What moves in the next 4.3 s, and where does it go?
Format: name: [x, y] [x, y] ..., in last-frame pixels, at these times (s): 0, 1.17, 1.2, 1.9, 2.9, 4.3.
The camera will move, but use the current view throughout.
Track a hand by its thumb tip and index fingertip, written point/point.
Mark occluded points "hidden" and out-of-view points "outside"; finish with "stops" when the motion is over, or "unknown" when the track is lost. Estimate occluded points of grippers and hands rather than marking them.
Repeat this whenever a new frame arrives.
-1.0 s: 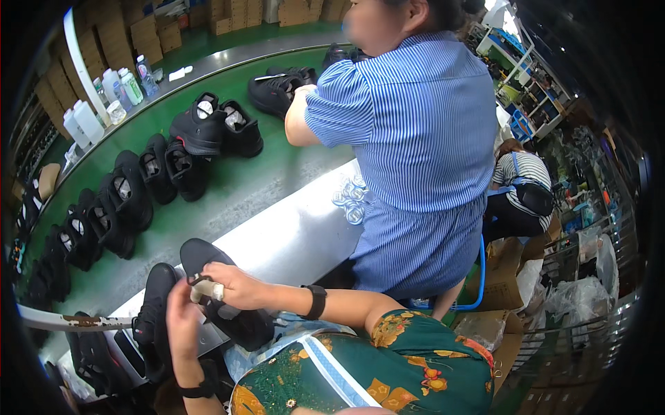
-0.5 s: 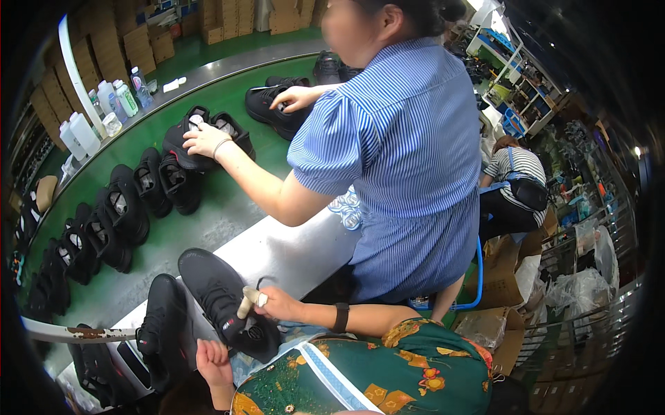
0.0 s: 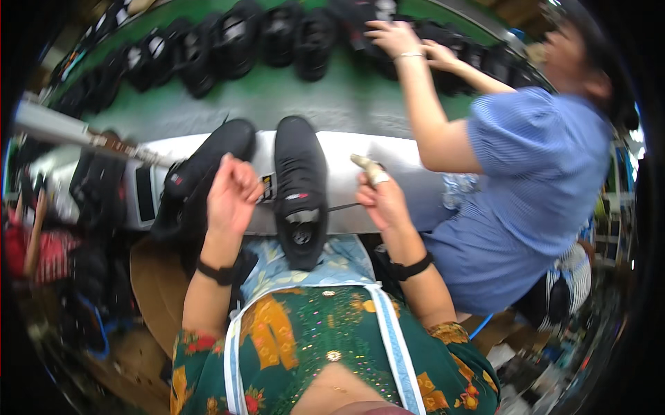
left hand: [227, 159]/[235, 183] [284, 179]/[275, 177] [284, 179]/[275, 178] [278, 181]/[271, 184] [270, 191]/[262, 192] [274, 181]/[282, 187]
right hand: [368, 163]/[352, 163] [302, 174]/[290, 150] [302, 174]/[290, 151] [299, 177]/[296, 145] [326, 156]/[324, 137] [328, 169]/[318, 155]

